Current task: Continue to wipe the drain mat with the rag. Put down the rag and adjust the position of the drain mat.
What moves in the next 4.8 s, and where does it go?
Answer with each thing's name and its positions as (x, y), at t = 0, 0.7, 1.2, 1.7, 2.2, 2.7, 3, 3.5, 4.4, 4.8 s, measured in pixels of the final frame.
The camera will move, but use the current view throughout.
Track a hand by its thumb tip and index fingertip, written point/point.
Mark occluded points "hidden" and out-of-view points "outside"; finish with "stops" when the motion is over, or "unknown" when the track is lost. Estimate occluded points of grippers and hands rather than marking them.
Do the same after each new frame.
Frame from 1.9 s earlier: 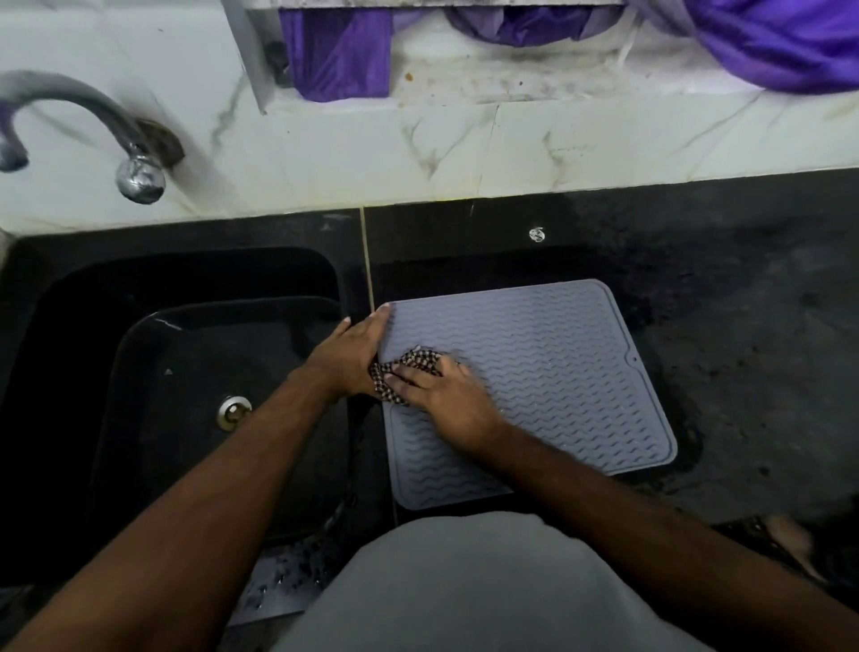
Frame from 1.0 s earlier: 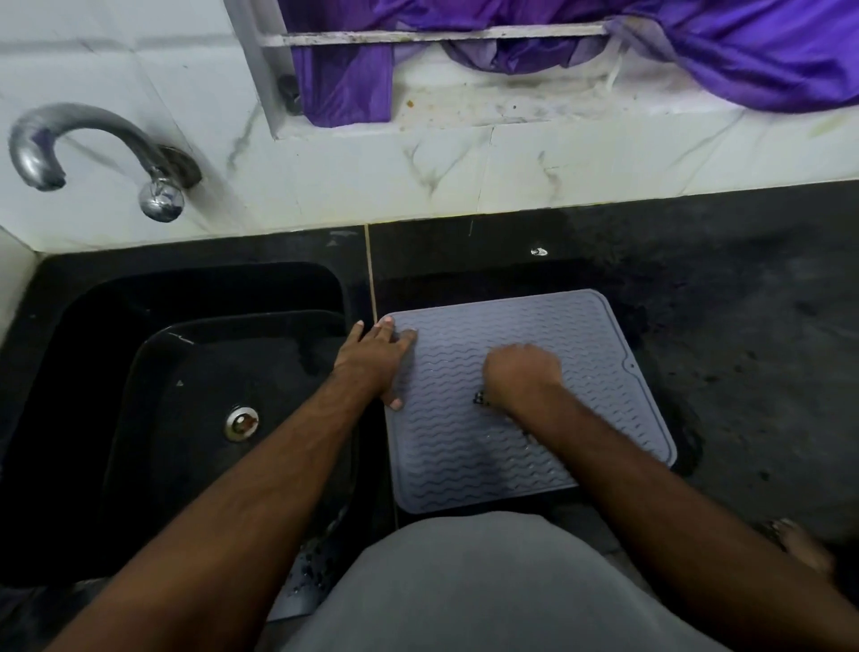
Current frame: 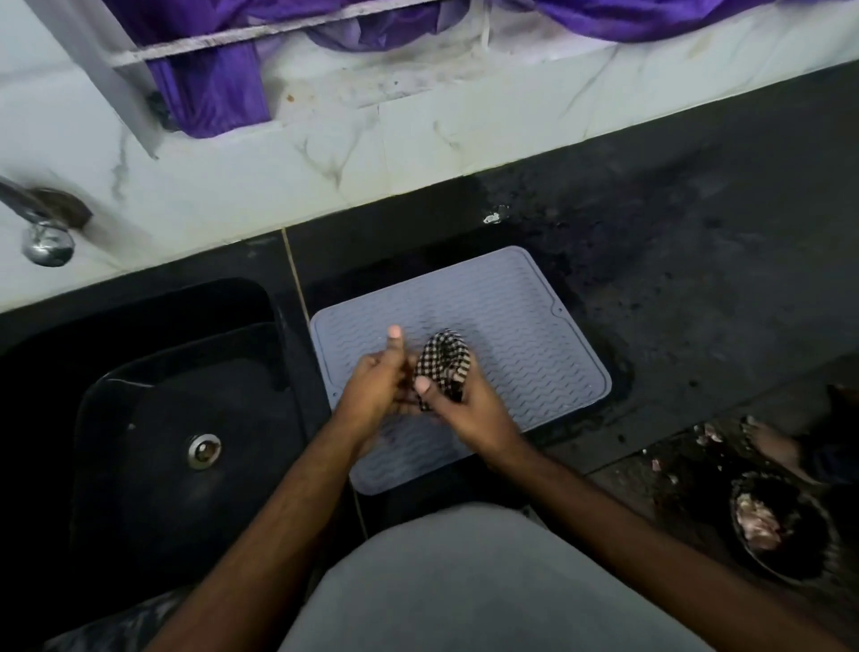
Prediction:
black-and-white checkered rag: (443, 364) (438, 385) (520, 331) (501, 384) (570, 364) (411, 444) (374, 417) (340, 413) (310, 434) (326, 480)
left hand: (405, 332)/(433, 366) (402, 396)/(377, 388) (434, 438)/(378, 386) (442, 463)/(373, 384) (439, 460)/(392, 386) (386, 482)/(385, 410) (335, 434)/(320, 408) (302, 435)/(297, 426) (276, 467)/(260, 452) (294, 526)/(274, 532)
right hand: (418, 383)/(440, 345) (456, 389)/(445, 363) (532, 351)/(528, 315) (509, 399)/(492, 379) (562, 393)/(566, 365) (380, 465)/(383, 439) (343, 419)/(341, 414) (342, 376)/(334, 376) (299, 436)/(308, 419) (324, 479)/(308, 469)

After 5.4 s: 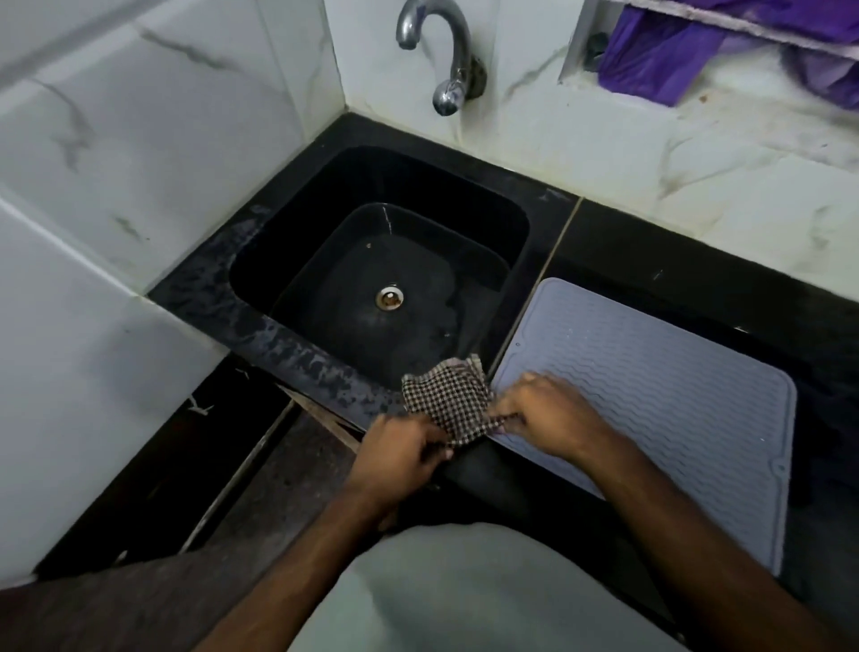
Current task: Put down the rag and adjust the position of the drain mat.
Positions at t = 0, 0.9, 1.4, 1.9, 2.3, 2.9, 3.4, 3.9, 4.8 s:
black-and-white checkered rag: (450, 399) (426, 395) (414, 404) (402, 413) stops
grey ribbed drain mat: (647, 406) (647, 406) (638, 410) (684, 393) (704, 336) (668, 308) (665, 306) (659, 305) (672, 303)
left hand: (451, 442)/(451, 434) (491, 367)/(486, 353) (575, 306)/(575, 274) (592, 266)/(595, 269) (616, 220)/(618, 221) (611, 206)/(594, 213) (618, 196)/(590, 208) (589, 211)/(583, 210) (584, 208)/(580, 210)
right hand: (496, 425)/(478, 410) (525, 350)/(523, 343) (728, 357)/(729, 344) (783, 342)/(796, 342) (821, 298)/(809, 299) (773, 273)/(774, 278) (773, 262)/(782, 274) (779, 268)/(783, 274) (630, 245)/(645, 234)

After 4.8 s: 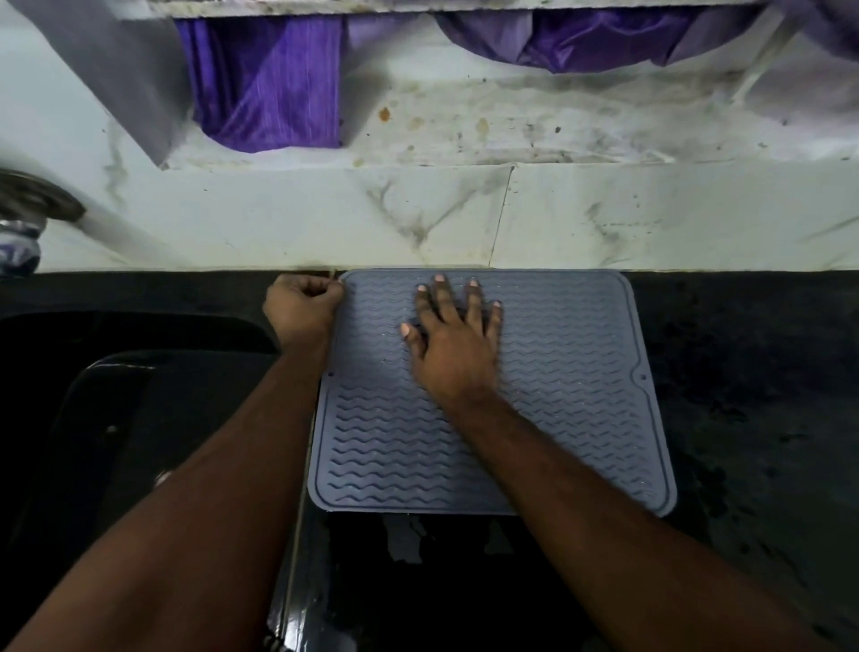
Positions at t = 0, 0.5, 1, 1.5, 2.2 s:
grey ribbed drain mat: (487, 380) (483, 382) (480, 391) (484, 396) (485, 398)
left hand: (340, 284)/(338, 288) (335, 282)/(332, 289) (318, 408)/(315, 390) (323, 420)/(317, 398) (315, 479)/(304, 460)
right hand: (408, 324)/(426, 289) (403, 320)/(419, 288) (344, 413)/(362, 365) (351, 447)/(363, 390) (351, 493)/(351, 445)

